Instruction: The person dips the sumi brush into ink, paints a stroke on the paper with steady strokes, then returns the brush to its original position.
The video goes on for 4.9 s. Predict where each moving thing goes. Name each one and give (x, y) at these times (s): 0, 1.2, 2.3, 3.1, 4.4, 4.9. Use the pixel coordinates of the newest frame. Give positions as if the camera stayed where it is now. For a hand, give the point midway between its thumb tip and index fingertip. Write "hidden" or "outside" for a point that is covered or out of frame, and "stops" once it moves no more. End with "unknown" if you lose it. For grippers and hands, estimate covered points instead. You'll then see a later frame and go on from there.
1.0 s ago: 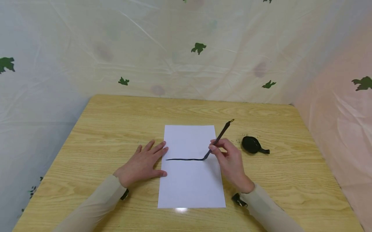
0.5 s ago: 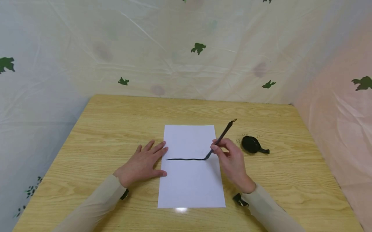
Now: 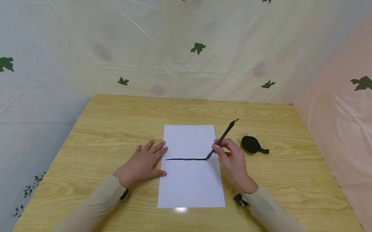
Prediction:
dark sumi brush: (221, 139) (225, 139) (239, 136) (277, 136) (304, 137) (290, 144)
right hand: (214, 146) (218, 147) (229, 141) (262, 139) (288, 139) (279, 142)

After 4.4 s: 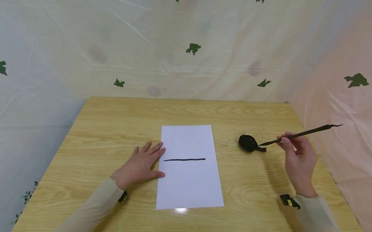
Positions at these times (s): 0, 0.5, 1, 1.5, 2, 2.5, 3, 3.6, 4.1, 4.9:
dark sumi brush: (299, 135) (286, 142) (277, 150) (262, 161) (257, 165) (255, 168) (258, 170) stops
right hand: (284, 137) (276, 140) (271, 147) (262, 157) (260, 164) (259, 167) (260, 168) (263, 167) (263, 167) (261, 159)

